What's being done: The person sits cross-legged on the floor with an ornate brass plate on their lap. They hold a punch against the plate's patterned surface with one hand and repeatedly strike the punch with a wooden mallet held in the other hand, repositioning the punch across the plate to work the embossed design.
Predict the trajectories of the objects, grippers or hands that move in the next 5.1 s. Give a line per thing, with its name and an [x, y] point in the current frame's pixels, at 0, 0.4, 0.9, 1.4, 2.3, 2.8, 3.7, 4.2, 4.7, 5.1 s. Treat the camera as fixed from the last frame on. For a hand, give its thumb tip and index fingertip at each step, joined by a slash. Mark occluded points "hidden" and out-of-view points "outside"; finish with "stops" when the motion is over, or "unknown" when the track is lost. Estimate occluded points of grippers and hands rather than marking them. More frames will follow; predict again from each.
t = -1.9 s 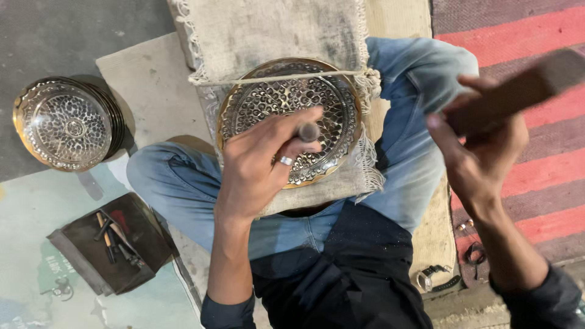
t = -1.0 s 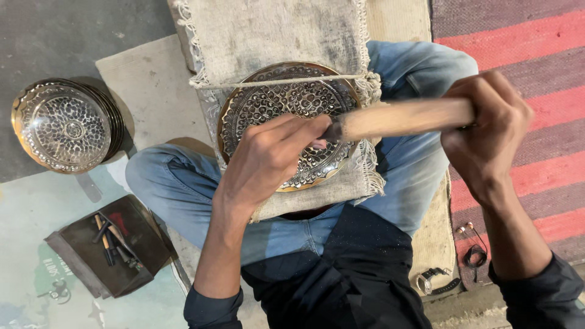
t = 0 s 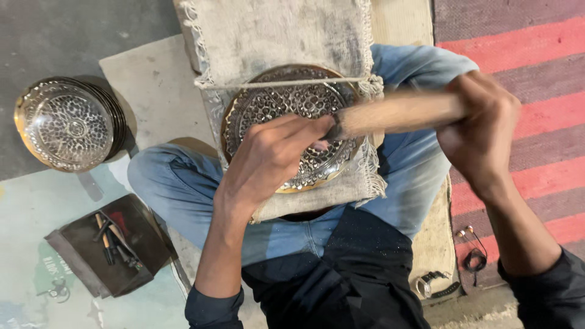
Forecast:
wooden mallet stick: [407, 113] [408, 113] [466, 67] [421, 107] [538, 17] [378, 89] [366, 100] [360, 96] stops
metal punch: [332, 134] [331, 135] [336, 132] [336, 131] [290, 152] hidden hidden hidden [293, 154] [292, 152]
left hand: [299, 136]/[329, 117] [303, 135]/[331, 119] [301, 134]/[327, 116] [301, 132]/[327, 115] [299, 149]/[294, 140] [295, 154]/[288, 142] [296, 160]/[290, 147] [297, 158]/[295, 145] [298, 167]/[296, 147] [295, 164]/[294, 141]
right hand: [436, 103]/[443, 114] [439, 105]/[441, 106] [433, 100]/[446, 96] [459, 101]/[460, 95] [493, 57]/[505, 7] [437, 57]/[409, 19] [436, 69]/[405, 33] [432, 75]/[408, 34] [448, 63]/[412, 40] [445, 79]/[413, 49]

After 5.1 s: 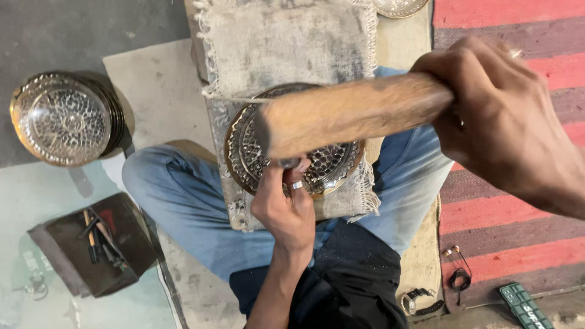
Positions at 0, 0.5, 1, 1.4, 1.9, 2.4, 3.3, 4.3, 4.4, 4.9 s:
wooden mallet stick: [358, 111] [376, 106] [389, 113] [411, 66] [377, 106] [346, 124] [362, 128] [327, 116] [358, 126] [389, 79]
metal punch: [290, 163] [290, 164] [290, 165] [281, 171] [286, 173] hidden hidden hidden hidden [296, 165]
left hand: [292, 174]/[292, 152] [289, 167]/[295, 153] [292, 169]/[294, 146] [299, 170]/[292, 162] [297, 166]/[293, 164] [298, 168]/[294, 170] [297, 173]/[290, 167] [295, 168]/[290, 165] [298, 167]/[295, 163] [306, 168]/[304, 159]
right hand: [442, 105]/[414, 75] [462, 72]/[433, 46] [462, 103]/[441, 71] [457, 103]/[478, 39] [440, 86]/[400, 44] [427, 99]/[394, 60] [428, 115]/[397, 74] [429, 81]/[399, 49] [430, 85]/[398, 65] [440, 113]/[447, 44]

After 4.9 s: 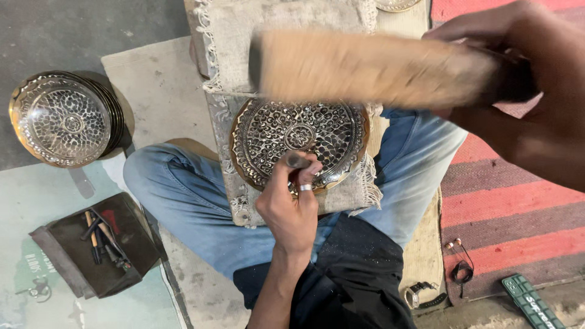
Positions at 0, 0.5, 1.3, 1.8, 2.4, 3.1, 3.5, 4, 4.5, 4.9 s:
wooden mallet stick: [388, 71] [376, 115] [356, 104] [365, 121] [366, 121] [371, 97] [386, 82] [376, 96] [491, 37] [367, 108]
metal punch: [297, 161] [296, 161] [295, 160] hidden hidden [296, 159] [291, 159] [295, 158] [287, 168] [290, 169]
left hand: [307, 163]/[305, 154] [302, 173]/[302, 157] [301, 172]/[303, 160] [301, 180]/[302, 160] [303, 179]/[304, 161] [298, 170]/[301, 153] [296, 166]/[295, 154] [298, 167]/[300, 153] [309, 167]/[294, 160] [306, 166]/[300, 165]
right hand: [440, 104]/[446, 34] [451, 82]/[417, 56] [430, 110]/[412, 69] [435, 104]/[414, 68] [437, 104]/[416, 70] [438, 112]/[425, 74] [449, 72]/[447, 37] [448, 99]/[418, 69] [458, 100]/[469, 47] [433, 79]/[405, 35]

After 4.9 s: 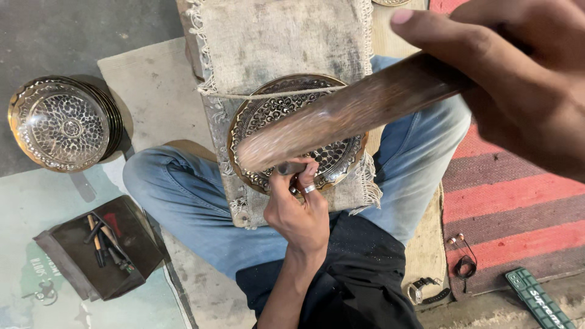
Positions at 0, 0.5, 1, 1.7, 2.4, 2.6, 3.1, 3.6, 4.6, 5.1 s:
wooden mallet stick: [366, 106] [355, 125] [358, 125] [346, 119] [366, 123] [357, 90] [364, 118] [545, 58] [470, 148] [483, 138]
metal punch: [290, 168] hidden hidden [291, 168] [292, 168] [288, 169] [288, 169] [291, 161] [358, 158] [356, 157]
left hand: [306, 165]/[300, 164] [305, 167]/[298, 165] [306, 169]/[301, 166] [305, 167]/[300, 165] [305, 170]/[297, 162] [303, 166]/[298, 161] [302, 166]/[295, 159] [315, 163]/[306, 144] [333, 154]/[359, 148] [322, 154]/[354, 145]
right hand: [432, 75]/[402, 32] [419, 94]/[389, 62] [428, 89]/[395, 65] [435, 97]/[402, 67] [440, 100]/[407, 70] [446, 86]/[420, 48] [433, 90]/[405, 62] [461, 131]/[472, 74] [431, 158]/[461, 131] [427, 161]/[454, 141]

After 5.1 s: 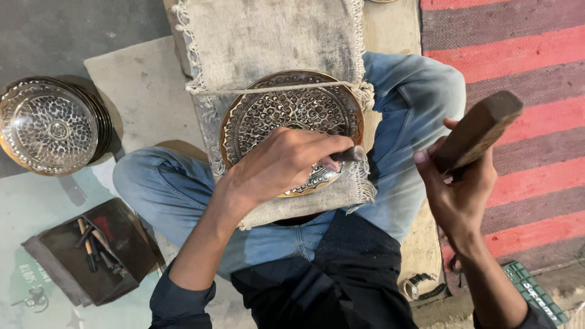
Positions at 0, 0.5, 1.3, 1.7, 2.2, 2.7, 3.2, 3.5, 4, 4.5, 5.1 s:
wooden mallet stick: [475, 133] [405, 145] [416, 145] [443, 144] [398, 152] [489, 105] [484, 99] [464, 92] [463, 95] [393, 121] [397, 122]
metal punch: [350, 154] [347, 155] [350, 153] [351, 154] [346, 154] [343, 147] [334, 145] [332, 144] [334, 143] [329, 147] [335, 147]
left hand: [316, 152]/[347, 143] [317, 150]/[348, 141] [320, 149]/[350, 141] [325, 151]/[350, 142] [319, 150]/[348, 142] [317, 153]/[340, 138] [313, 153]/[329, 134] [309, 156]/[331, 134] [317, 153]/[330, 133] [315, 152]/[331, 133] [314, 152]/[333, 130]
right hand: [420, 157]/[446, 137] [426, 151]/[435, 128] [415, 151]/[430, 132] [412, 150]/[428, 139] [408, 157]/[422, 139] [432, 151]/[458, 114] [433, 121]/[468, 74] [425, 125]/[452, 86] [428, 115]/[450, 68] [432, 119]/[433, 96] [428, 125]/[429, 97]

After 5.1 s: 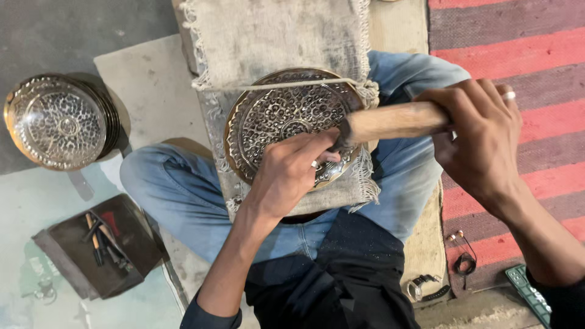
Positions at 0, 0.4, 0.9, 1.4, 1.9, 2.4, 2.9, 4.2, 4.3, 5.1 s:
wooden mallet stick: [402, 122] [402, 123] [448, 100] [521, 74] [430, 102] [411, 112] [426, 103] [450, 104] [398, 122] [421, 76]
metal punch: [339, 146] [339, 145] [341, 142] [341, 140] [340, 140] [341, 139] [344, 140] [346, 141] [340, 144] [324, 140]
left hand: [318, 151]/[337, 129] [315, 152]/[337, 130] [316, 151]/[338, 132] [320, 149]/[337, 130] [320, 147]/[337, 128] [318, 146]/[338, 129] [317, 152]/[340, 130] [314, 153]/[340, 129] [319, 149]/[340, 134] [318, 150]/[321, 130]
right hand: [433, 124]/[434, 96] [430, 125]/[437, 99] [420, 127]/[442, 90] [438, 117]/[465, 76] [443, 111]/[463, 70] [445, 120]/[451, 90] [431, 123]/[456, 92] [430, 125]/[431, 103] [428, 122]/[424, 106] [470, 71]/[453, 26]

